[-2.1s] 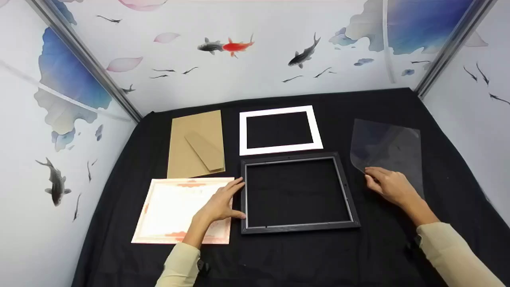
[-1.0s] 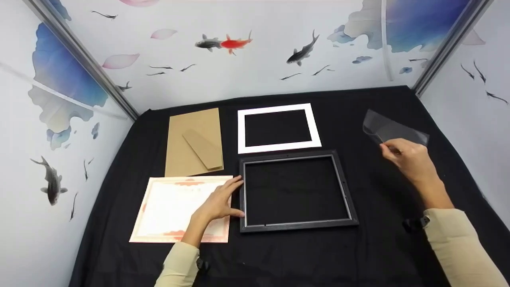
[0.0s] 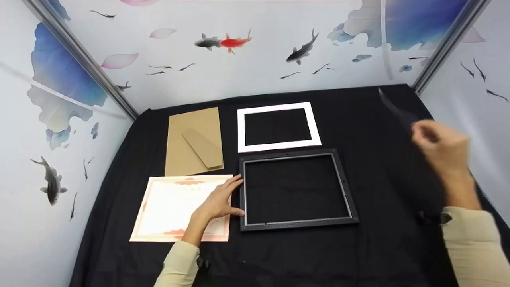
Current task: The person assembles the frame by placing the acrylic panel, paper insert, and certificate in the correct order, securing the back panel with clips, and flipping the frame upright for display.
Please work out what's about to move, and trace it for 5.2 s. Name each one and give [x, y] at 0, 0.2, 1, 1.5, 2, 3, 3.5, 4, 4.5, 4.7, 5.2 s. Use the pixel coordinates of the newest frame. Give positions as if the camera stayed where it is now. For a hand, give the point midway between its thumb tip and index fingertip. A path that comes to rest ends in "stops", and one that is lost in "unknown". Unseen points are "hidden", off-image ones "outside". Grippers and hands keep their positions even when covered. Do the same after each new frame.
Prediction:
clear acrylic panel: [402, 118] [406, 125] [348, 144] [348, 151] [330, 153] [289, 160] [288, 171] [292, 178] [293, 183] [293, 183] [295, 188]
left hand: [248, 197] [248, 197] [247, 197] [248, 197] [248, 177] [245, 160] [246, 169] [247, 176] [250, 180] stops
right hand: [420, 128] [448, 107] [404, 119] [405, 127] [385, 127] [343, 145] [341, 166] [343, 173] [345, 177] stops

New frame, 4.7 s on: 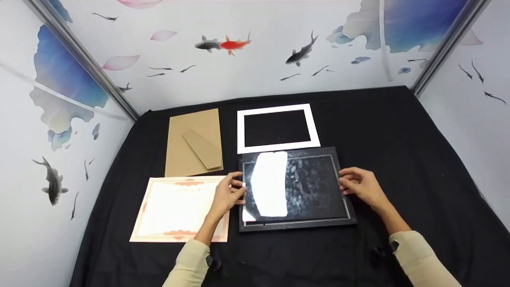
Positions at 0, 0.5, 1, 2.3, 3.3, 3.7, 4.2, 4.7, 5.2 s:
left hand: [249, 182] [249, 185] [249, 187] [245, 182] [250, 175] [251, 165] [253, 165] [250, 169] [249, 181]

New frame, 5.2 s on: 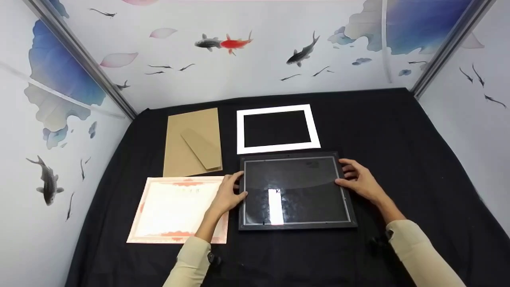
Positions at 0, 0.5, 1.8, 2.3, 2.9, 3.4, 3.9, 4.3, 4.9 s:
white paper mat insert: [277, 129] [277, 129] [277, 129] [277, 129] [277, 128] [277, 128] [282, 126] [289, 124] [299, 128]
right hand: [341, 172] [341, 169] [327, 147] [322, 145] [316, 144] [313, 145] [317, 143] [325, 146] [340, 160]

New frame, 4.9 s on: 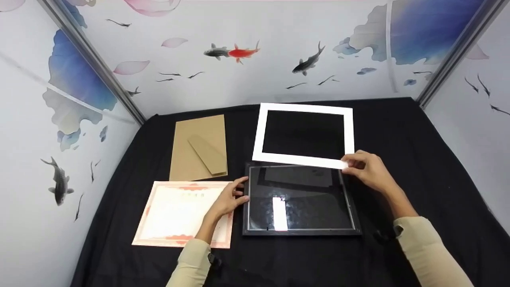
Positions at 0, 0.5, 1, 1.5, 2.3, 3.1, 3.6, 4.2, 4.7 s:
white paper mat insert: [304, 135] [307, 144] [305, 163] [303, 174] [301, 184] [302, 183] [302, 184] [300, 185] [294, 185]
black picture frame: [299, 197] [299, 197] [299, 197] [299, 197] [299, 197] [298, 195] [297, 188] stops
left hand: [251, 188] [251, 189] [252, 189] [251, 188] [251, 189] [252, 184] [251, 176] [251, 175] [249, 179]
right hand: [344, 168] [349, 179] [350, 195] [349, 206] [348, 214] [349, 214] [350, 214] [348, 215] [339, 214]

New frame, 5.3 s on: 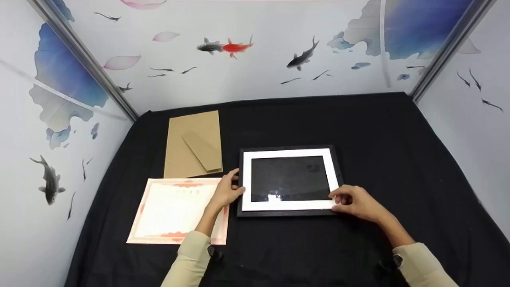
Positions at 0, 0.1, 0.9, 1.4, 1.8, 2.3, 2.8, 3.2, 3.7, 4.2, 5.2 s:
left hand: [245, 180] [245, 180] [247, 182] [246, 183] [233, 182] [202, 188] [176, 192] [161, 202] [146, 210] [149, 213] [148, 208]
right hand: [335, 203] [336, 200] [343, 189] stops

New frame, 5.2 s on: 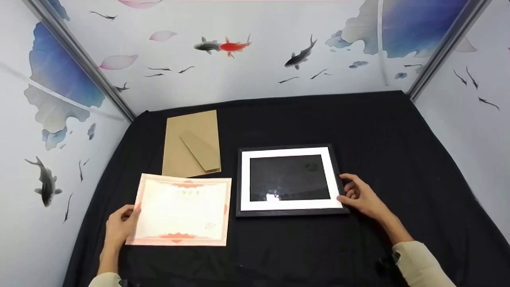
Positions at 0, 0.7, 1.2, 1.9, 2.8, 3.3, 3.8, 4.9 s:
red-bordered certificate: [181, 210] [167, 173] [201, 166] [236, 164] [267, 162] [275, 163] [288, 158] [303, 152]
left hand: [146, 209] [128, 182] [163, 178] [199, 173] [228, 167] [235, 168] [233, 169] [261, 172]
right hand: [342, 188] [342, 188] [342, 188] [343, 188] [343, 175] [329, 155] [340, 152] [354, 149]

